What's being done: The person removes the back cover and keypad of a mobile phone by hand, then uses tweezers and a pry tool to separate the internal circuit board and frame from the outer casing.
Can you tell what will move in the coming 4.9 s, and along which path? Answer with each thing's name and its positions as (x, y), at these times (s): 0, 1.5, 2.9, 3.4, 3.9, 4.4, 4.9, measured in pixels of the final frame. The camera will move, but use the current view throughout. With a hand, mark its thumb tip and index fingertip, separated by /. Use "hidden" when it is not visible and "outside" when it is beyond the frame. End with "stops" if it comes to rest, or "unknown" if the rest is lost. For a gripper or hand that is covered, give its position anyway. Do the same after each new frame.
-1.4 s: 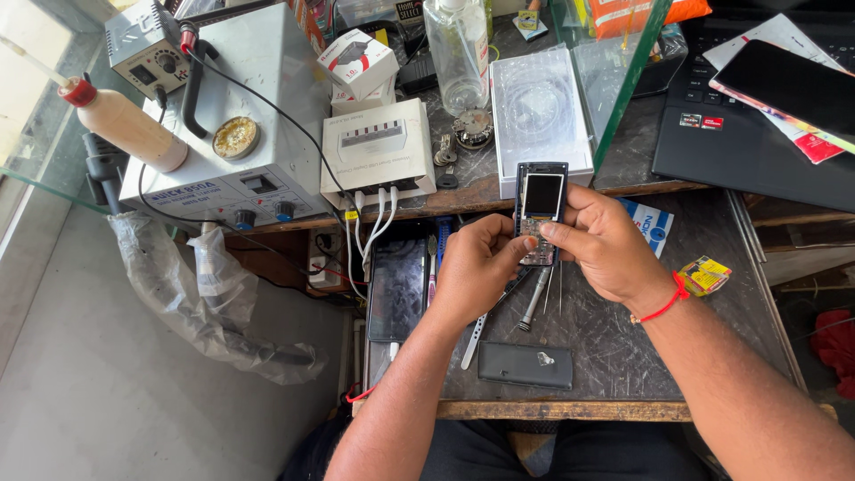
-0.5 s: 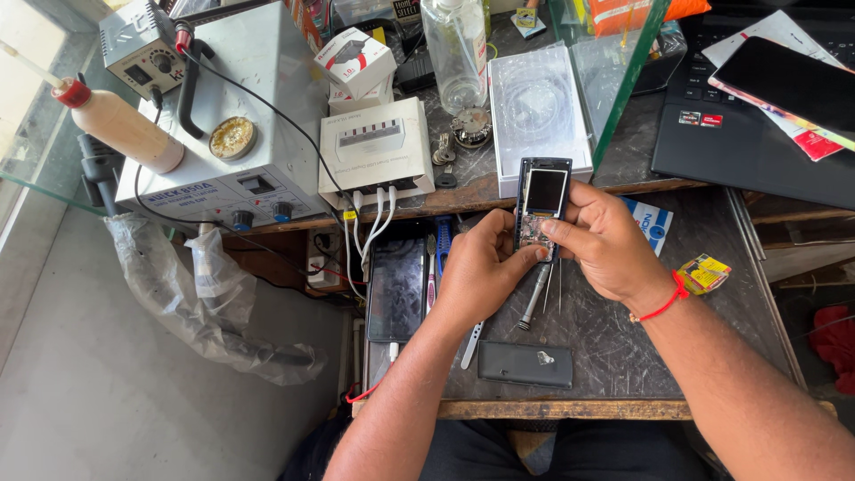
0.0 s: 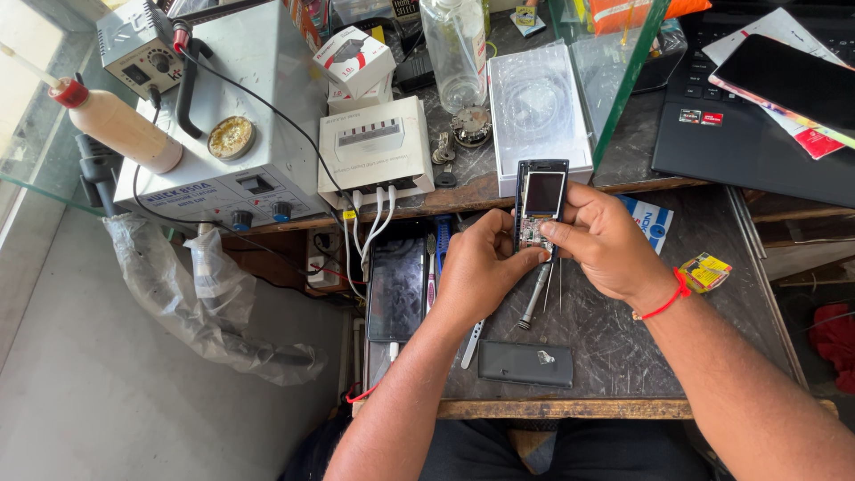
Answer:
left hand: (545, 255)/(519, 239) (530, 234)/(525, 247) (527, 233)/(528, 241) (520, 225)/(522, 242) (519, 224)/(520, 239) (529, 236)/(525, 245) (530, 233)/(519, 252)
right hand: (543, 227)/(525, 200) (545, 237)/(521, 202) (542, 238)/(523, 199) (537, 247)/(519, 203) (542, 241)/(515, 202) (530, 249)/(515, 205) (526, 258)/(515, 203)

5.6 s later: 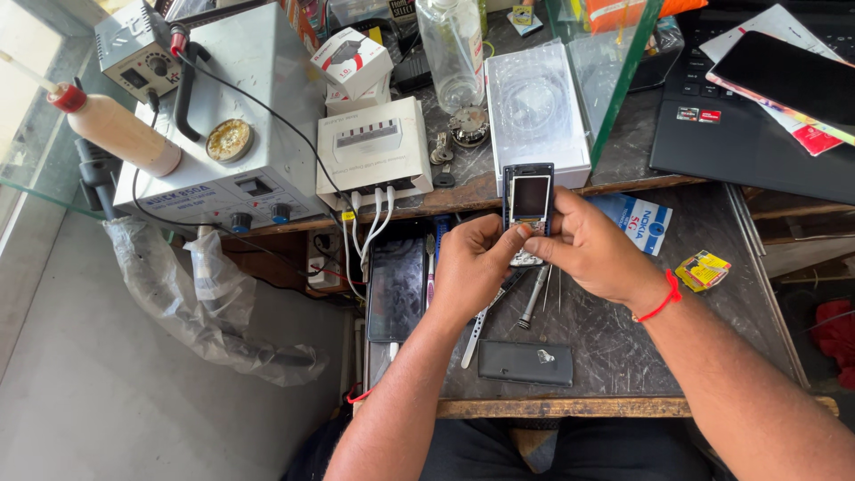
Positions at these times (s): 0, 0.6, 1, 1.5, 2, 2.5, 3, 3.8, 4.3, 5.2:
dark blue keypad phone body: (528, 211) (534, 209) (543, 210) (542, 210) (534, 221) (513, 225) (516, 219) (527, 220) (535, 205) (523, 216)
phone front cover with keypad: (501, 286) (501, 286) (501, 286) (502, 306) (456, 221) (480, 210) (510, 196) (545, 216) (573, 208) (533, 239)
left hand: (526, 226)/(508, 256) (530, 238)/(534, 236) (481, 231)/(474, 231) (516, 278)/(499, 264) (426, 189)/(447, 178) (485, 211)/(478, 167) (522, 236)/(515, 191) (505, 222)/(490, 187) (485, 204)/(495, 204) (510, 219)/(506, 211)
right hand: (525, 244)/(513, 200) (532, 232)/(520, 200) (545, 222)/(529, 185) (560, 202)/(528, 184) (557, 201)/(523, 195) (546, 228)/(510, 188) (555, 206)/(502, 198) (549, 208)/(528, 184) (583, 185)/(560, 170) (544, 221)/(536, 210)

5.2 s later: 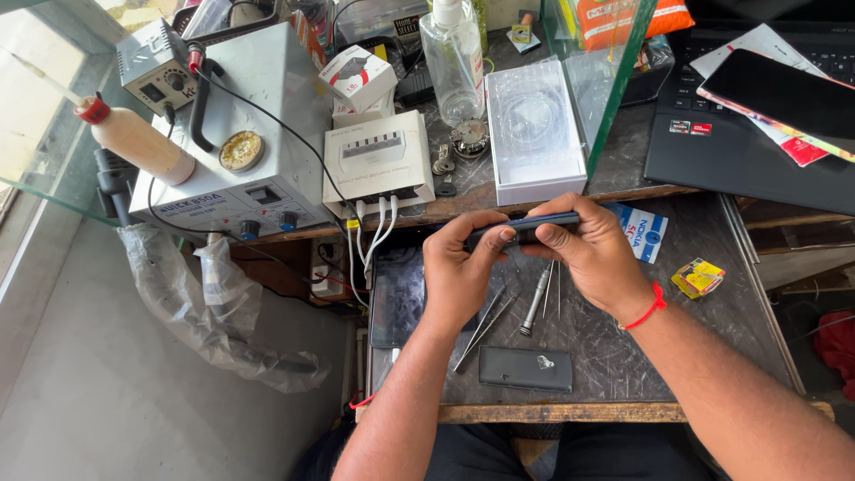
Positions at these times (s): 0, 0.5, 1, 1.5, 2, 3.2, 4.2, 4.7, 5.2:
dark blue keypad phone body: (522, 224) (521, 227) (518, 229) (537, 234) (527, 224) (517, 223) (529, 243) (531, 240) (534, 250)
phone front cover with keypad: (524, 234) (523, 237) (522, 239) (538, 226) (527, 214) (517, 214) (526, 226) (531, 232) (531, 234)
left hand: (510, 226)/(506, 219) (505, 224)/(499, 225) (507, 227)/(503, 225) (516, 253)/(514, 224) (485, 227)/(489, 201) (480, 229)/(483, 205) (516, 244)/(513, 226) (528, 258)/(517, 225) (518, 240)/(511, 238)
right hand: (542, 229)/(535, 219) (554, 224)/(529, 221) (550, 224)/(524, 219) (574, 198)/(549, 199) (536, 241)/(528, 211) (543, 236)/(534, 212) (532, 251)/(519, 218) (528, 252)/(524, 220) (521, 263)/(517, 229)

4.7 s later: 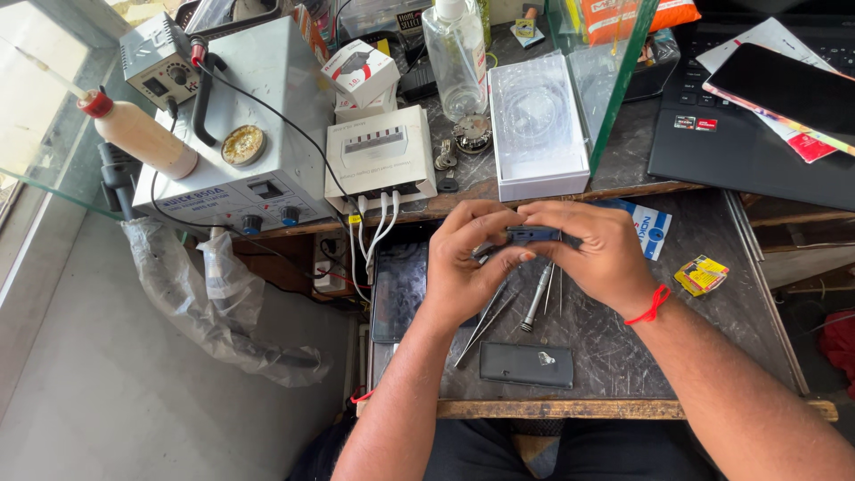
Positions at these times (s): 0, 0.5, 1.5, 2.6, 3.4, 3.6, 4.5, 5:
dark blue keypad phone body: (532, 237) (535, 247) (533, 240) (582, 223) (554, 240) (545, 244) (548, 246) (537, 250)
phone front cover with keypad: (532, 228) (532, 230) (533, 234) (582, 214) hidden hidden hidden hidden
metal tweezers with perforated handle: (482, 326) (482, 326) (482, 326) (508, 313) (468, 283) (478, 297) (453, 279) (465, 289)
left hand: (528, 254)/(517, 221) (519, 236)/(511, 234) (505, 229)/(499, 219) (490, 328)/(477, 315) (479, 275)/(488, 269) (494, 281)/(498, 262) (472, 261)/(478, 246) (499, 271)/(495, 264)
right hand: (529, 249)/(525, 216) (522, 260)/(517, 225) (532, 252)/(526, 220) (551, 236)/(555, 209) (533, 252)/(525, 223) (535, 249)/(519, 224) (551, 241)/(522, 229) (548, 240)/(516, 231)

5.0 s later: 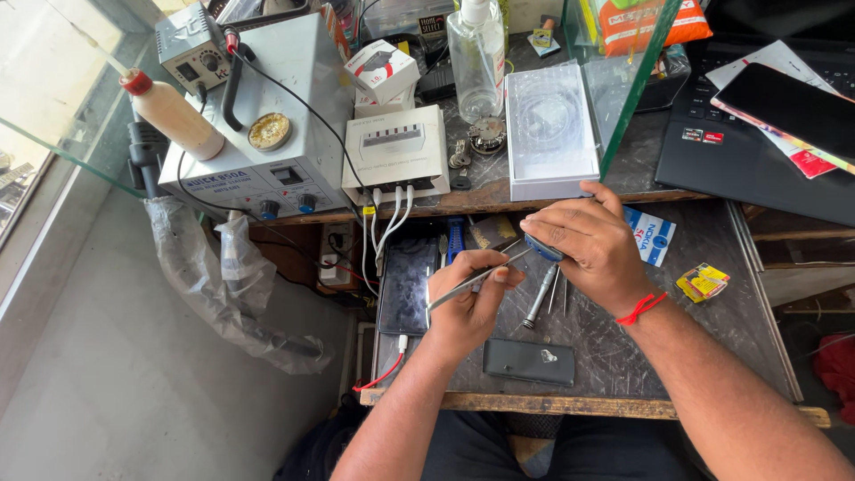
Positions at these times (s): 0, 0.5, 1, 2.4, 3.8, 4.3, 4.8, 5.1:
dark blue keypad phone body: (542, 249) (543, 247) (543, 234) (543, 248) (558, 254) (559, 256) (562, 261) (557, 268)
phone front cover with keypad: hidden hidden hidden hidden (558, 246) (560, 250) (554, 259) (549, 267)
metal tweezers with perforated handle: (477, 275) (481, 278) (467, 267) (461, 266) (452, 253) (457, 258) (463, 267) (476, 277)
left hand: (506, 265)/(502, 258) (511, 268)/(509, 254) (511, 257)/(502, 242) (495, 257)/(490, 251) (483, 255)/(482, 244) (491, 259)/(488, 246) (498, 272)/(502, 252) (516, 277)/(515, 259)
right hand: (552, 240)/(524, 228) (550, 238)/(525, 229) (551, 234)/(517, 216) (544, 242)/(523, 230) (532, 259)/(526, 233) (531, 263)/(528, 241) (578, 240)/(559, 224) (570, 239)/(547, 228)

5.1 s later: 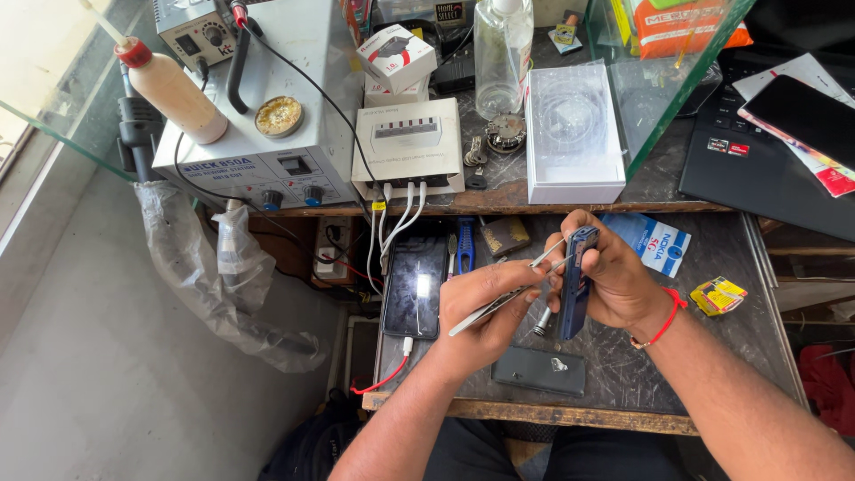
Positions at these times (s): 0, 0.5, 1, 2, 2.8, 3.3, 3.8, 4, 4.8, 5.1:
dark blue keypad phone body: (576, 282) (578, 282) (578, 282) (547, 293) (561, 283) (562, 284) (563, 285) (563, 284) (556, 283) (542, 311)
phone front cover with keypad: (568, 281) (569, 280) (569, 281) hidden (551, 281) (554, 283) (555, 284) (555, 283) (548, 281) hidden
metal tweezers with perforated handle: (505, 295) (502, 303) (511, 305) (496, 294) (503, 304) (508, 304) (508, 305) (509, 304) (518, 304) (519, 308)
left hand: (536, 291)/(538, 272) (537, 292)/(536, 281) (545, 296)/(548, 287) (524, 283)/(525, 279) (543, 295)/(536, 282) (539, 295)/(541, 282) stops
right hand: (593, 252)/(566, 238) (596, 252)/(569, 236) (596, 249)/(567, 235) (546, 274)/(534, 256) (580, 248)/(556, 235) (578, 249)/(556, 241) (580, 247)/(554, 240) (581, 249)/(555, 240) (572, 248)/(549, 234) (543, 266)/(535, 252)

